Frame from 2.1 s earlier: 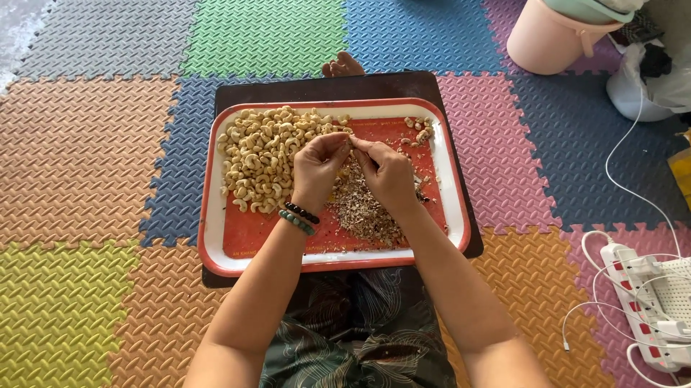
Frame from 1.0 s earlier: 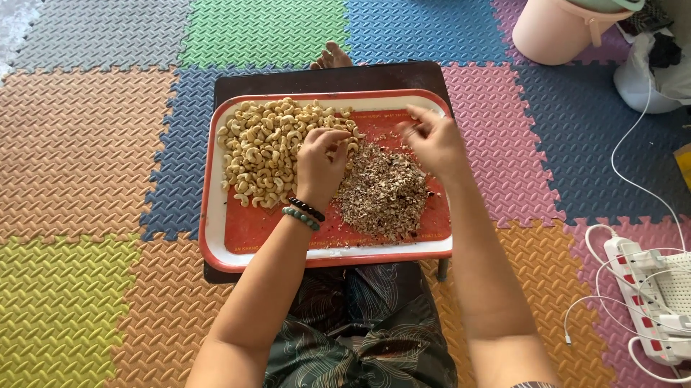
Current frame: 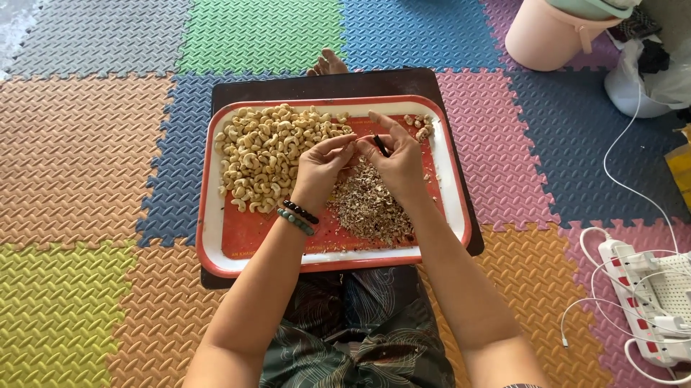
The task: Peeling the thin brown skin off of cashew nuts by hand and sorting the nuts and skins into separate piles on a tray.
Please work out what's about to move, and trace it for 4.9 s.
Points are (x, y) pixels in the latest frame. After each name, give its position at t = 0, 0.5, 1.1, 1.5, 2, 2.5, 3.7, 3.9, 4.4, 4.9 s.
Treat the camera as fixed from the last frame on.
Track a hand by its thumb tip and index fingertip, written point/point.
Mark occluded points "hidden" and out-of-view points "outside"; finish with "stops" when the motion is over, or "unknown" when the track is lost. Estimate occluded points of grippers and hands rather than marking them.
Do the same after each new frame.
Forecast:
small black-handled knife: (390, 158) (395, 176) (391, 160) (394, 160) (398, 155) (398, 158) (400, 158) (399, 158) (395, 166) (395, 164)
right hand: (357, 143)/(371, 112) (355, 153)/(350, 139) (358, 148)/(366, 118) (359, 151)/(368, 121) (377, 146)/(383, 122) (365, 150)/(375, 118) (367, 144)/(386, 108) (362, 150)/(380, 111) (371, 147)/(383, 117) (368, 151)/(385, 115)

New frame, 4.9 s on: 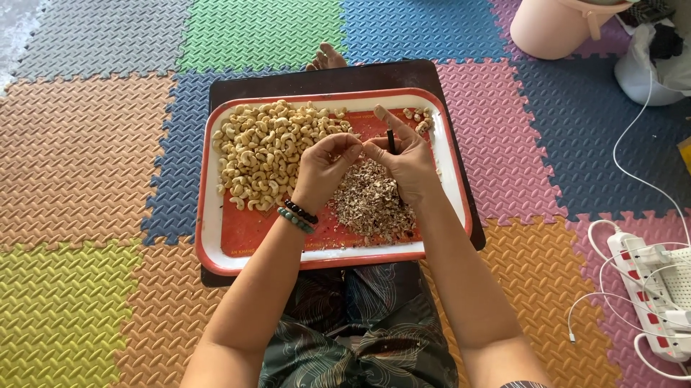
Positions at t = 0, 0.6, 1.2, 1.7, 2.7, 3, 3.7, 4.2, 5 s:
small black-handled knife: (394, 160) (396, 156) (394, 154) (397, 155) (394, 236) (408, 218) (394, 171) (394, 172) (405, 161)
left hand: (358, 146)/(358, 141) (353, 144)/(356, 141) (354, 146)/(355, 143) (352, 145)/(354, 140) (319, 142)/(331, 121) (335, 140)/(339, 127) (366, 154)/(362, 144) (357, 149)/(361, 142) (365, 153)/(364, 153)
right hand: (366, 147)/(383, 110) (362, 150)/(379, 105) (363, 145)/(381, 101) (361, 149)/(382, 99) (366, 245)/(346, 209) (365, 202)/(369, 189) (372, 143)/(389, 125) (376, 144)/(387, 126) (372, 150)/(390, 120)

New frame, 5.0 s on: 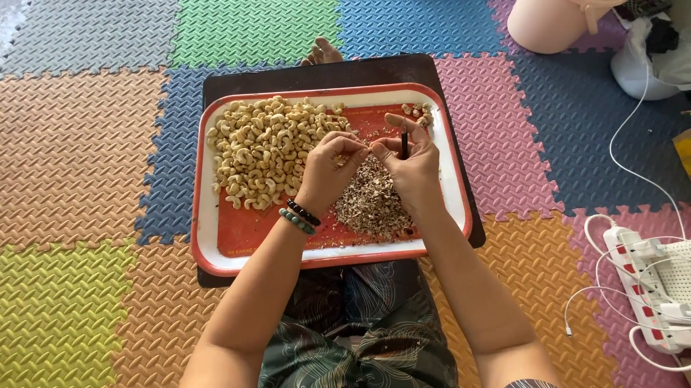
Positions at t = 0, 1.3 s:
small black-handled knife: (405, 157) (415, 117)
cashew nut piece: (368, 148) (352, 132)
left hand: (364, 149)/(363, 149) (343, 142)/(344, 130)
right hand: (372, 146)/(390, 116) (383, 109)/(377, 74)

